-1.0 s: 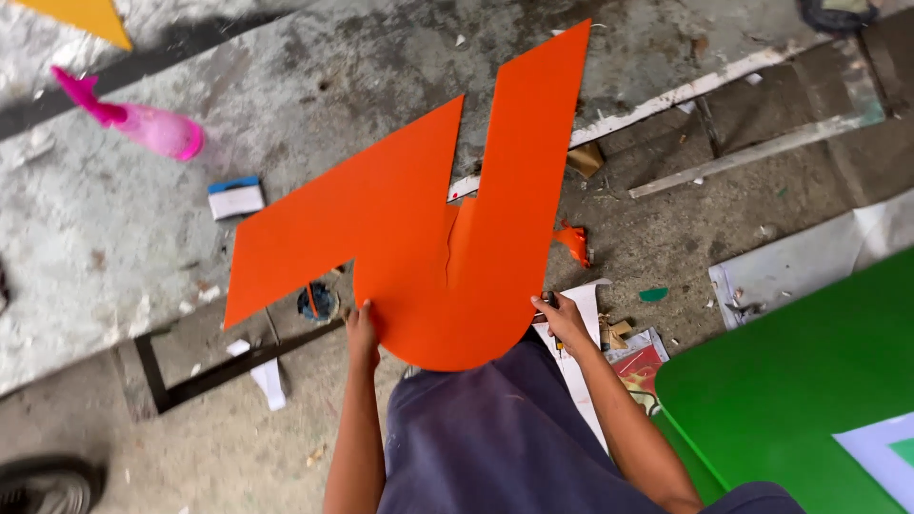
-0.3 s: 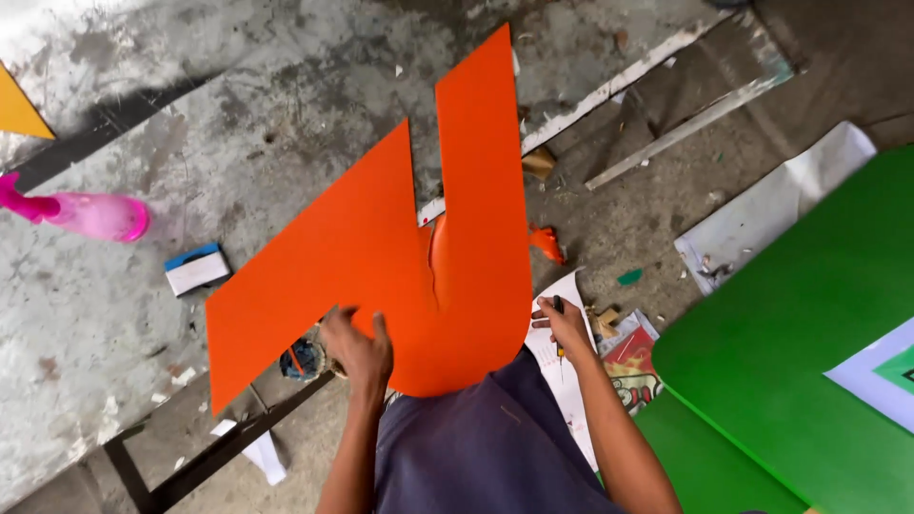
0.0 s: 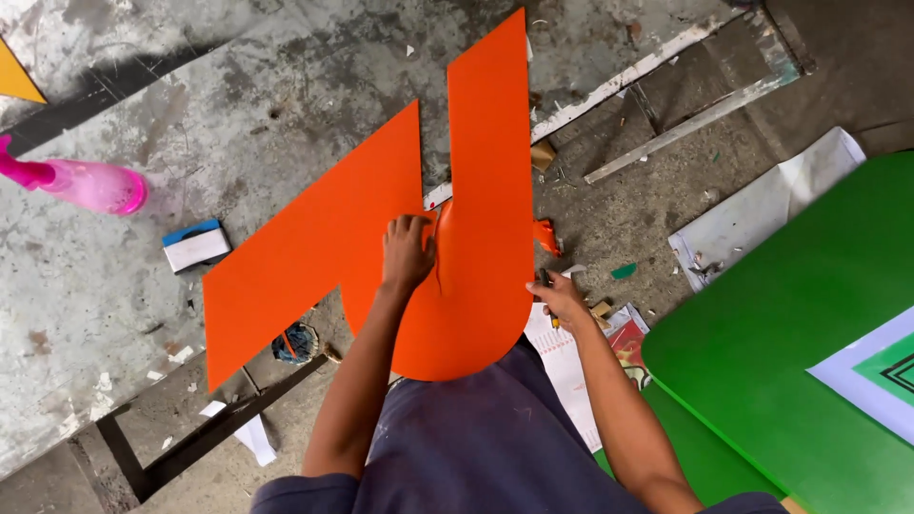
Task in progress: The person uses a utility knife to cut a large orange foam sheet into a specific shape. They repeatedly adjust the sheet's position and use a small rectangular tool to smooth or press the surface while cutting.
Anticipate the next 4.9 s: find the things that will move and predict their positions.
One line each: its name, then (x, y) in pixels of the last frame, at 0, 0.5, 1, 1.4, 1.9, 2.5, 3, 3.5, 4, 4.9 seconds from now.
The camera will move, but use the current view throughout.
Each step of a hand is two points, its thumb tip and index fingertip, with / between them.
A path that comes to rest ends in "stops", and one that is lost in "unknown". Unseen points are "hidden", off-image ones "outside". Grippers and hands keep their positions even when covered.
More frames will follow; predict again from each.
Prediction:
yellow and black utility knife: (548, 294) (562, 309) (537, 235) (476, 219) (472, 227) (471, 281) (474, 308) (471, 316) (466, 320) (467, 249)
left hand: (430, 240)/(429, 224) (450, 210)/(451, 204) (455, 211)/(451, 211) (453, 212)/(451, 212) (452, 212)/(452, 210) (452, 209)/(448, 215) (450, 210)/(447, 217) (450, 210)/(445, 218) (449, 211)/(444, 218) (417, 212)/(402, 186)
right hand: (527, 284)/(533, 277) (537, 287)/(542, 280) (547, 228)/(538, 226) (474, 219)/(469, 210) (467, 228)/(466, 216) (466, 283)/(467, 268) (469, 309)/(472, 297) (465, 316)/(473, 311) (460, 321)/(470, 319) (457, 255)/(461, 237)

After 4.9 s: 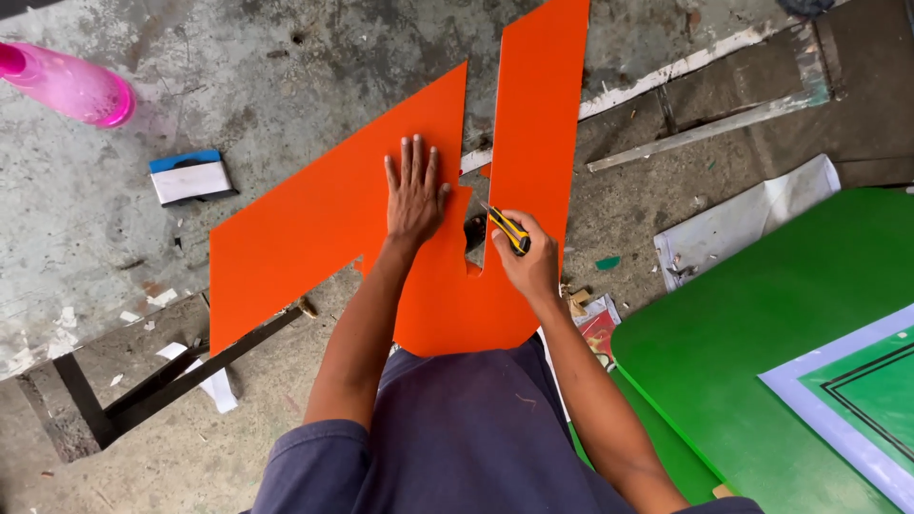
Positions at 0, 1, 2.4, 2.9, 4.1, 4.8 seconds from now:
yellow and black utility knife: (507, 230) (485, 201) (573, 290) (574, 289) (625, 262) (547, 216)
left hand: (450, 180)/(435, 148) (488, 194)/(494, 197) (464, 215)/(440, 169) (461, 264)/(438, 211) (471, 205)/(472, 206) (493, 245)/(493, 228)
right hand: (496, 234)/(502, 216) (478, 211)/(477, 192) (549, 260)/(553, 263) (545, 259)/(551, 268) (650, 235)/(627, 241) (543, 224)/(552, 208)

